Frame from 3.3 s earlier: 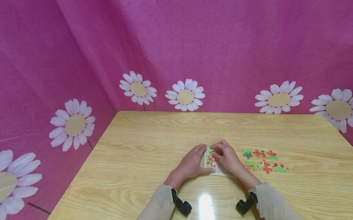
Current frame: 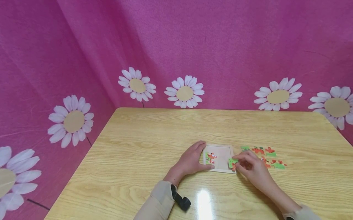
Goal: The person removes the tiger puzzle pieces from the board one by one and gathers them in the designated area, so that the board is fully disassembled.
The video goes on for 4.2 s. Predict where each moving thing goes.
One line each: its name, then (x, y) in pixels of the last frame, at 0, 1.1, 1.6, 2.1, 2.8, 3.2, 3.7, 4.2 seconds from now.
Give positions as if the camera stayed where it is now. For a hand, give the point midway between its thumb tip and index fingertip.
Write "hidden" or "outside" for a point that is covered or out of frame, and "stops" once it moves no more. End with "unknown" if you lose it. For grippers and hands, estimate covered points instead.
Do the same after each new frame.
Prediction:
green and orange corner puzzle piece: (233, 164) (247, 172) (251, 174) stops
right hand: (233, 160) (248, 168) (252, 169) stops

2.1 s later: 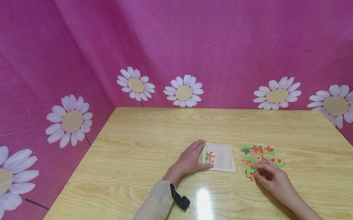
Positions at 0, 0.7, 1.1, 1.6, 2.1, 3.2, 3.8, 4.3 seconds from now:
right hand: (252, 169) (252, 169) (252, 169) (252, 170) (251, 169) (226, 158) (216, 154) (212, 153)

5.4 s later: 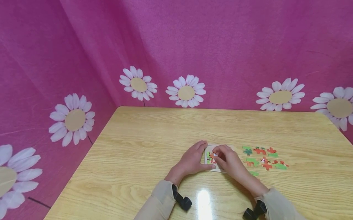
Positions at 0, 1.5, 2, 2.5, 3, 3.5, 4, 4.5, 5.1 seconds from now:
orange and white edge puzzle piece: (212, 156) (216, 157) (221, 158) (227, 161) (233, 164) (241, 166) (249, 168) (257, 172) (263, 174)
right hand: (215, 153) (219, 153) (224, 155) (230, 158) (236, 160) (243, 163) (251, 165) (259, 167) (264, 169)

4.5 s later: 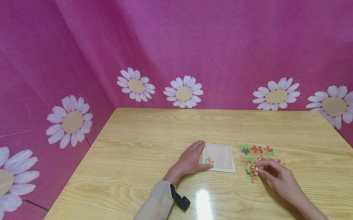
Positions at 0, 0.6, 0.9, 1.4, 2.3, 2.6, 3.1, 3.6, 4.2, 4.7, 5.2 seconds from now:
orange and white edge puzzle piece: (254, 170) (260, 172) (263, 173) (267, 175) stops
right hand: (256, 166) (261, 167) (265, 168) (268, 168) (269, 170) (269, 170) (269, 171) (268, 169) (251, 166) (237, 162) (226, 158)

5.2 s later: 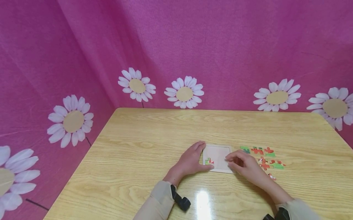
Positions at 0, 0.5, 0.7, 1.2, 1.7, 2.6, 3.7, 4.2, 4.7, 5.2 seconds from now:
mostly green corner puzzle piece: (209, 162) (209, 162) (209, 162) (209, 162) (209, 161) (211, 161) (222, 163) (228, 165) (237, 167) (244, 169)
right hand: (226, 159) (216, 157) (214, 156) (212, 157) (211, 157) (212, 156) (223, 156) (229, 157) (237, 159) (244, 161)

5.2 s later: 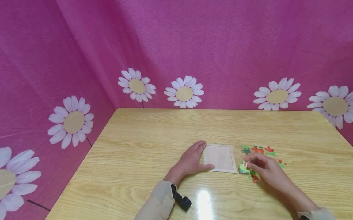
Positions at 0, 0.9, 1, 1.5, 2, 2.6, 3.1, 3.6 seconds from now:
mostly green corner puzzle piece: (244, 168) (260, 172) (262, 172) (270, 173) (278, 175) (285, 177) (286, 177) hidden
right hand: (244, 160) (259, 162) (260, 162) (268, 163) (276, 165) (282, 167) (284, 168) unknown

